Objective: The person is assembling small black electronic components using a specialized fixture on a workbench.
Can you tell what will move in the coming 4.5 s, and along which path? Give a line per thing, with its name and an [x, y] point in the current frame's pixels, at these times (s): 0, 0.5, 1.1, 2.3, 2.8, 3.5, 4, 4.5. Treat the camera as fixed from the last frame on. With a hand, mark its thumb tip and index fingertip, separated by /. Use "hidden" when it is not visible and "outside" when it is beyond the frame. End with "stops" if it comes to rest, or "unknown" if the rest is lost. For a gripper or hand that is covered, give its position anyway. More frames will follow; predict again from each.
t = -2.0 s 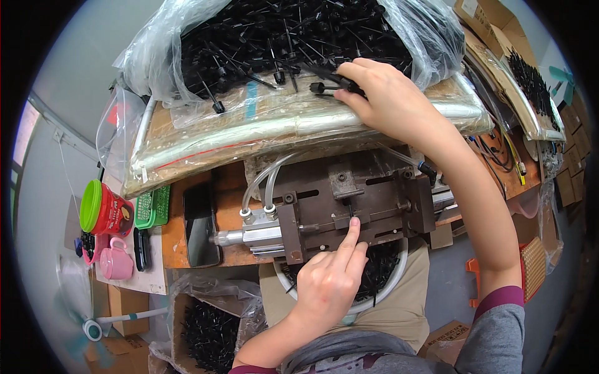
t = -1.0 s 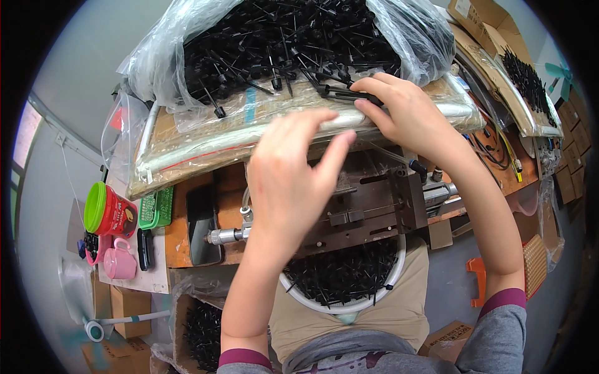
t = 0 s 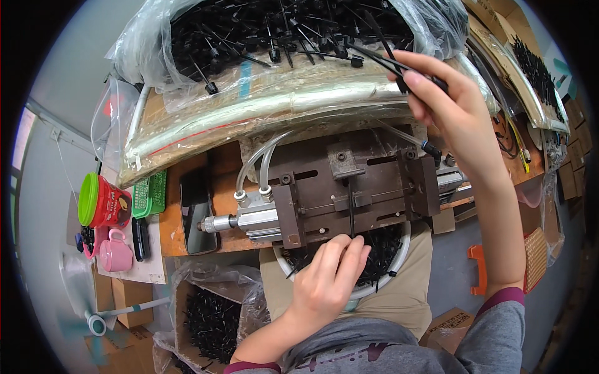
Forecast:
bunch of black plastic stems: [404, 71] [409, 179] [388, 232] [415, 214] [420, 226] [349, 208] [352, 190] hidden
black plastic stem with cap: [352, 213] [353, 196] hidden hidden hidden hidden hidden hidden
black plastic stem with cap: hidden hidden hidden hidden hidden hidden [352, 58] [337, 144]
left hand: [360, 252]/[358, 238] [359, 246]/[358, 231] [369, 266]/[377, 246] [376, 258]/[379, 237] [357, 251]/[359, 234] [359, 256]/[357, 236] [366, 248]/[360, 230] [367, 191]/[356, 168]
right hand: [407, 80]/[389, 61] [421, 186]/[399, 153] [391, 240]/[382, 229] [414, 227]/[409, 199] [409, 235]/[401, 227] [347, 73]/[348, 51] [344, 58]/[336, 49] [355, 146]/[335, 135]

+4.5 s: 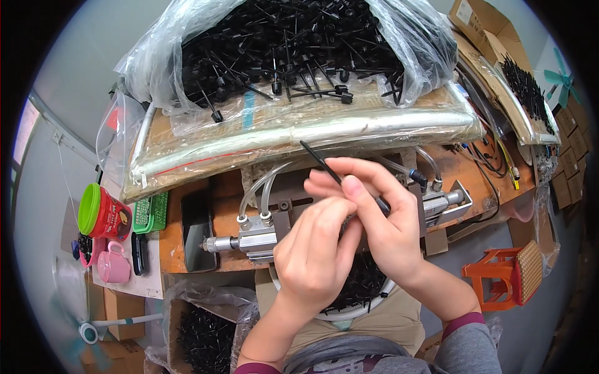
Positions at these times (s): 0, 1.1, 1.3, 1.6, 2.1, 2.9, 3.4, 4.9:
black plastic stem with cap: [332, 174] [350, 228] [346, 230] [344, 217] hidden hidden hidden hidden
black plastic stem with cap: hidden hidden hidden [338, 93] [366, 229] [349, 230] [351, 230] hidden
left hand: [359, 217]/[349, 197] [352, 154]/[352, 132] [318, 90]/[326, 72] [323, 100]/[330, 91] [324, 250]/[340, 228] [328, 279]/[340, 256] [347, 285]/[358, 264] [351, 279]/[352, 264]
right hand: [349, 177]/[331, 166] [382, 270]/[383, 247] [365, 273]/[362, 259] [356, 268]/[352, 253] [369, 277]/[375, 257] [280, 85]/[320, 77] [293, 90]/[301, 69] [422, 152]/[419, 188]

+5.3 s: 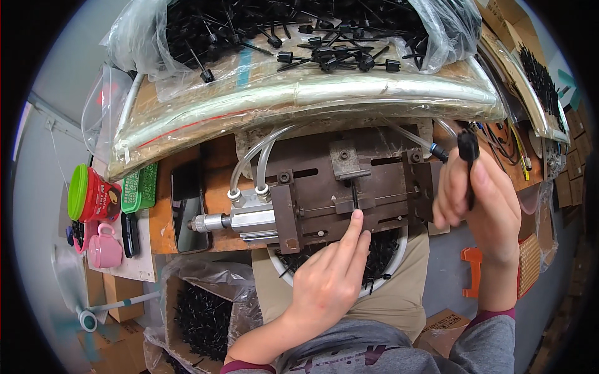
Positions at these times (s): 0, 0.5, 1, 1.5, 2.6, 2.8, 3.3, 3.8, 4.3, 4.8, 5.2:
black plastic stem with cap: [469, 161] [476, 208] [357, 201] [358, 193] hidden hidden hidden hidden hidden hidden hidden
black plastic stem with cap: hidden hidden hidden [314, 94] [357, 189] hidden hidden hidden hidden hidden hidden
bunch of black plastic stems: hidden hidden hidden hidden outside [443, 43] [450, 174] [392, 282] [389, 269] [461, 219] [464, 235]
black plastic stem with cap: hidden hidden hidden hidden hidden hidden hidden hidden hidden [348, 224] [355, 196]
left hand: [360, 256]/[362, 238] [368, 247]/[365, 218] [323, 60]/[336, 40] [310, 142]/[313, 101] [371, 247]/[370, 222] [334, 237]/[333, 222] [286, 281]/[283, 278] [361, 327]/[363, 288] [356, 306]/[350, 255] [355, 285]/[357, 260] [358, 252]/[360, 233]
right hand: [481, 162]/[452, 192] [446, 232]/[451, 187] [371, 258]/[371, 247] [373, 229]/[376, 205] outside/[393, 9] [428, 33]/[418, 38] [438, 167]/[435, 162] [379, 296]/[384, 285] [371, 282]/[379, 262] [458, 227]/[458, 209] [448, 238]/[465, 222]

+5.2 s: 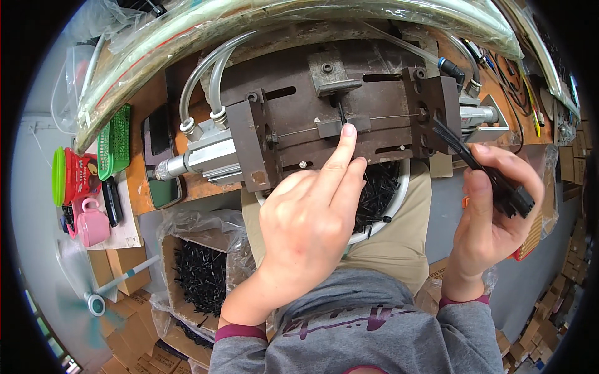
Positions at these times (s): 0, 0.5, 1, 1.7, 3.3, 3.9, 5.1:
bunch of black plastic stems: [487, 176] [402, 188] [459, 185] [446, 186] [500, 180] [427, 157] hidden
black plastic stem with cap: [342, 117] [343, 155] hidden hidden hidden hidden hidden
black plastic stem with cap: hidden [384, 193] [341, 117] hidden hidden hidden hidden
left hand: [351, 189]/[351, 166] [386, 242]/[381, 202] [355, 185]/[352, 169] [364, 269]/[359, 236] [356, 192]/[355, 172] [348, 191]/[349, 170] [353, 230]/[355, 211]
right hand: [466, 177]/[488, 158] [406, 202]/[399, 173] [434, 178]/[460, 171] [435, 191]/[436, 175] [518, 226]/[498, 114] [403, 211]/[428, 183] [374, 204]/[375, 182]

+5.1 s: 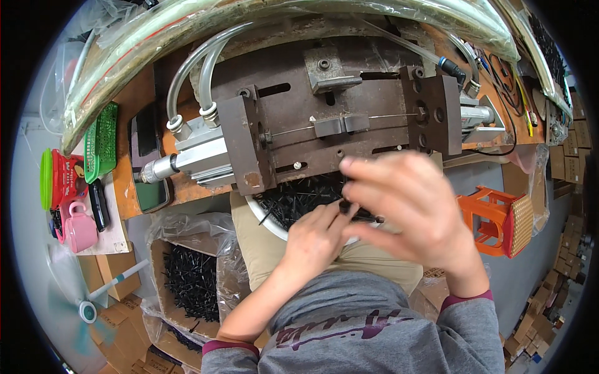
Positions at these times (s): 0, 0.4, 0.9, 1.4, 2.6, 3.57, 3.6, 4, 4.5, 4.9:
black plastic stem with cap: hidden hidden hidden [262, 221] [374, 198] [360, 133] [359, 129] hidden hidden hidden
black plastic stem with cap: hidden hidden hidden hidden outside outside outside outside [337, 134] [335, 118]
bunch of black plastic stems: hidden hidden hidden hidden outside outside outside outside outside [465, 23]
left hand: [345, 232]/[348, 213] [348, 249]/[350, 238] [313, 254]/[315, 245] [274, 240]/[274, 230] [362, 252]/[370, 233] [358, 117]/[341, 84] [319, 28]/[301, 14] outside [343, 202]/[346, 180] [344, 193]/[346, 171]
right hand: [370, 206]/[371, 183] [380, 39]/[398, 44] [386, 33]/[401, 40] [365, 42]/[398, 48] [380, 244]/[372, 204] outside outside outside unknown

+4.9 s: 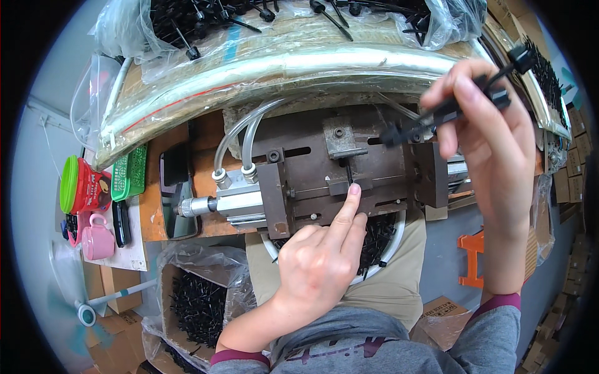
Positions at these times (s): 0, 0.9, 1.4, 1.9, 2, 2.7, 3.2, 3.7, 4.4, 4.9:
bunch of black plastic stems: [454, 105] [475, 184] [405, 219] [439, 193] [438, 194] [350, 177] [352, 173] hidden hidden hidden
black plastic stem with cap: hidden [352, 176] [353, 196] hidden hidden hidden hidden hidden hidden hidden
left hand: [353, 239]/[356, 220] [354, 240]/[358, 222] [388, 276]/[393, 240] [354, 240]/[357, 221] [354, 239]/[357, 220] [342, 31]/[343, 8] [268, 97]/[245, 112] [239, 147]/[244, 125] [157, 137]/[183, 126] [157, 225]/[175, 209]
right hand: [467, 83]/[443, 78] [446, 171]/[438, 149] [406, 215]/[400, 180] [410, 217]/[427, 158] [412, 221]/[429, 173] [370, 238]/[366, 229] [372, 235]/[368, 228] [375, 248]/[372, 241] [337, 226]/[325, 192] [284, 110]/[267, 132]

